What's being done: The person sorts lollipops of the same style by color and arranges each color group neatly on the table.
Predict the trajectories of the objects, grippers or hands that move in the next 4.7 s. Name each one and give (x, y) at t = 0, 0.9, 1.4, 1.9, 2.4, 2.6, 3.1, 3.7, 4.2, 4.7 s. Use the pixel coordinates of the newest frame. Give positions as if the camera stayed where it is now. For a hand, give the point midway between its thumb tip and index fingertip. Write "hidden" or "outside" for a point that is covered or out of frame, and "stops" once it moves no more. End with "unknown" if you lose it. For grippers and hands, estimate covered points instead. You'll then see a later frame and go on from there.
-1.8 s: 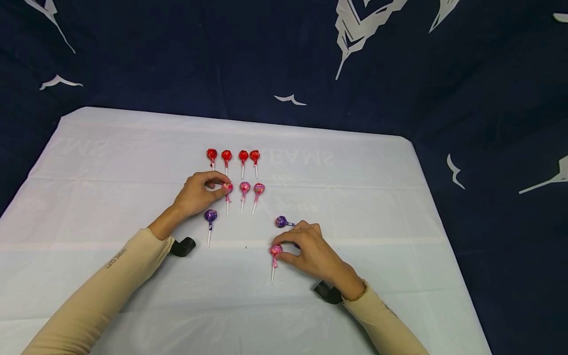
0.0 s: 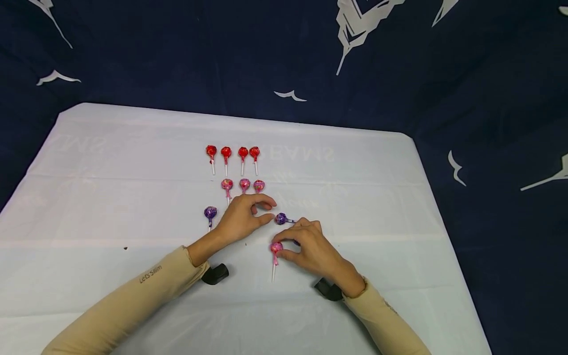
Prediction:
purple lollipop: (285, 220) (285, 218) (277, 214) (256, 214) (233, 223) stops
left hand: (281, 212) (290, 216) (280, 211) (259, 208) (240, 218) (236, 221) (236, 218) stops

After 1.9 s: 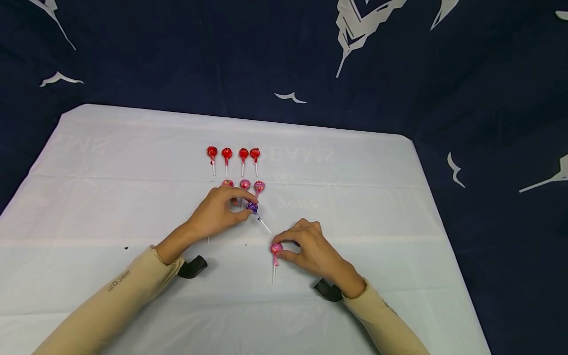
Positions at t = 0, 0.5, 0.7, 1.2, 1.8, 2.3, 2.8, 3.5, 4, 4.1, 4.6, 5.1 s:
purple lollipop: (257, 214) (233, 224) stops
left hand: (260, 209) (240, 218) (236, 221) (236, 219) (236, 216) (237, 217) (237, 217) (237, 215) (236, 214) (236, 213) (232, 213) (220, 213)

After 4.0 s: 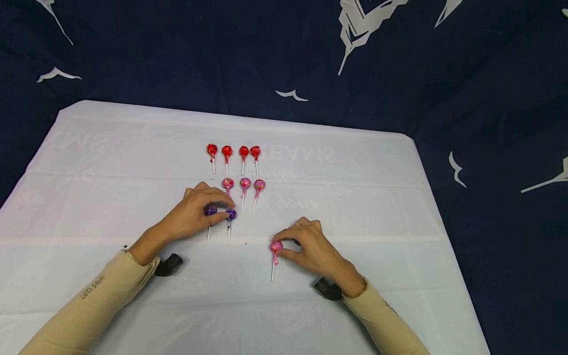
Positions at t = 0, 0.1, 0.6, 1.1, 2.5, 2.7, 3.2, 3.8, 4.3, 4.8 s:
pink lollipop: (275, 254) (275, 254) (275, 254) (275, 254) (253, 199) (239, 185) (212, 179) (212, 186) stops
left hand: (236, 213) (236, 212) (232, 212) (221, 212) stops
right hand: (280, 250) (280, 250) (281, 250) (280, 250) (257, 193) (243, 179) (217, 173) (215, 179) (217, 176) (252, 184)

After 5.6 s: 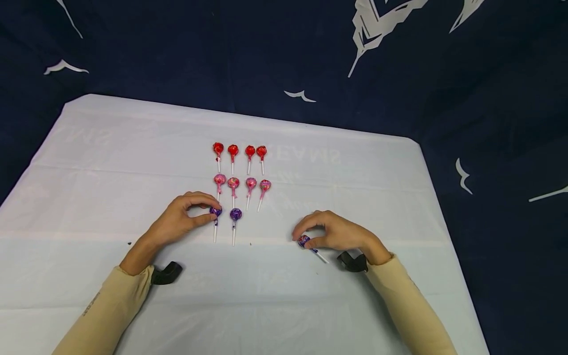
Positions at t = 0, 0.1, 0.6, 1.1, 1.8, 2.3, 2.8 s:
purple lollipop: (309, 246) (309, 244) (305, 246) (298, 240) (264, 226) (252, 222) (249, 220)
right hand: (306, 245) (306, 247) (304, 246) (297, 239) (265, 223) (252, 220) (250, 218)

